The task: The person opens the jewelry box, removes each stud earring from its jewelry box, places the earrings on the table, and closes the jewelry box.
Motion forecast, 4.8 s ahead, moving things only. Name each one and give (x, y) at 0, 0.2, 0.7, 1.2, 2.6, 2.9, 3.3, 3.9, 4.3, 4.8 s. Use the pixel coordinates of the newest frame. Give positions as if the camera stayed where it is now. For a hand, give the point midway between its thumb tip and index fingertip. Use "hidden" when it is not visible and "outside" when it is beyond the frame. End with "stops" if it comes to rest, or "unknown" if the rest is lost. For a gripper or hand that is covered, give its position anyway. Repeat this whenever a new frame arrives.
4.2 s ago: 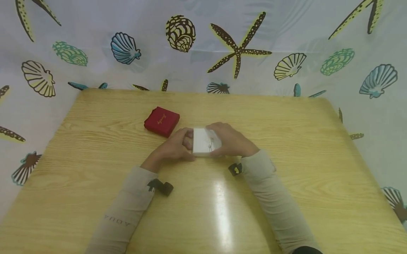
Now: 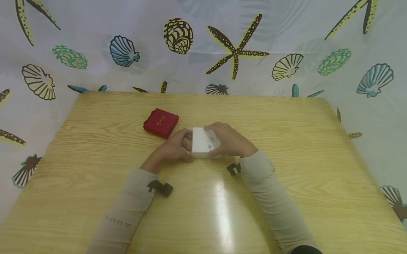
white jewelry box lid: (206, 140) (206, 140) (206, 140) (207, 139) (221, 130) (225, 128) (231, 127) (241, 125) (244, 125) (246, 126)
white jewelry box base with black lining: hidden hidden hidden (206, 152) (207, 144) stops
right hand: (207, 141) (207, 141) (208, 140) (208, 140) (222, 132) (225, 131) (231, 129) (239, 127) (242, 128) (245, 128)

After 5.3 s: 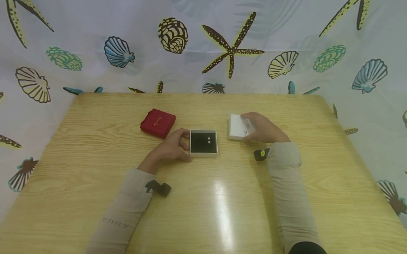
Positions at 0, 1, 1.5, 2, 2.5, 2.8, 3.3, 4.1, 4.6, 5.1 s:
right hand: (242, 128) (241, 129) (241, 128) (235, 121) (220, 129) (215, 133) (210, 138) stops

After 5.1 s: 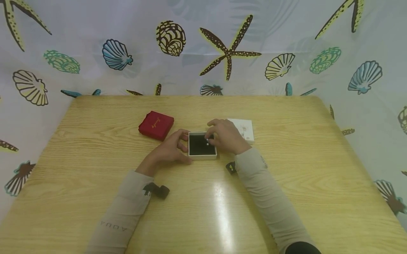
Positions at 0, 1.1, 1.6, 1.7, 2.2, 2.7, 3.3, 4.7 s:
small stud earring: (207, 140) (223, 136) (227, 142) (228, 143) (230, 146) (230, 147) hidden hidden
right hand: (208, 139) (224, 137) (231, 142) (232, 143) (232, 146) (231, 146) (221, 136) (208, 144)

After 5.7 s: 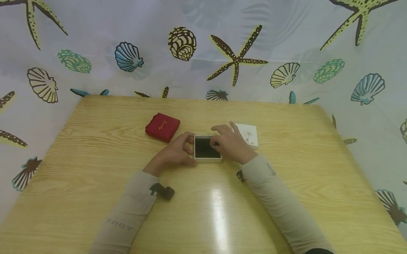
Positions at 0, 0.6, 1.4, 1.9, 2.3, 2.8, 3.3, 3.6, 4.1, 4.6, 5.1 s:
small stud earring: (212, 147) (212, 144) (227, 141) (236, 146) (238, 150) (238, 151) (241, 151) stops
right hand: (214, 146) (214, 144) (227, 141) (238, 145) (239, 149) (239, 151) (240, 146) (240, 137) (236, 133) (236, 136) (237, 136)

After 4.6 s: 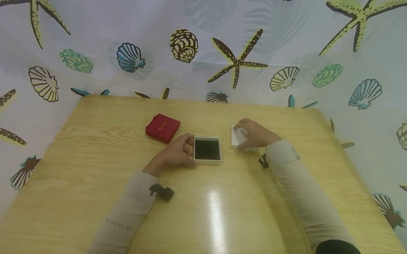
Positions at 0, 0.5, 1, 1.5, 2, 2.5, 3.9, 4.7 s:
white jewelry box lid: (244, 137) (244, 137) (244, 135) (241, 133) (232, 134) (225, 137) (207, 146) (207, 148)
white jewelry box base with black lining: (207, 150) (208, 150) (207, 151) (207, 150) (207, 151) (207, 151) (207, 159) hidden
right hand: (235, 138) (237, 138) (237, 136) (235, 134) (226, 136) (219, 140) (202, 148) (201, 151)

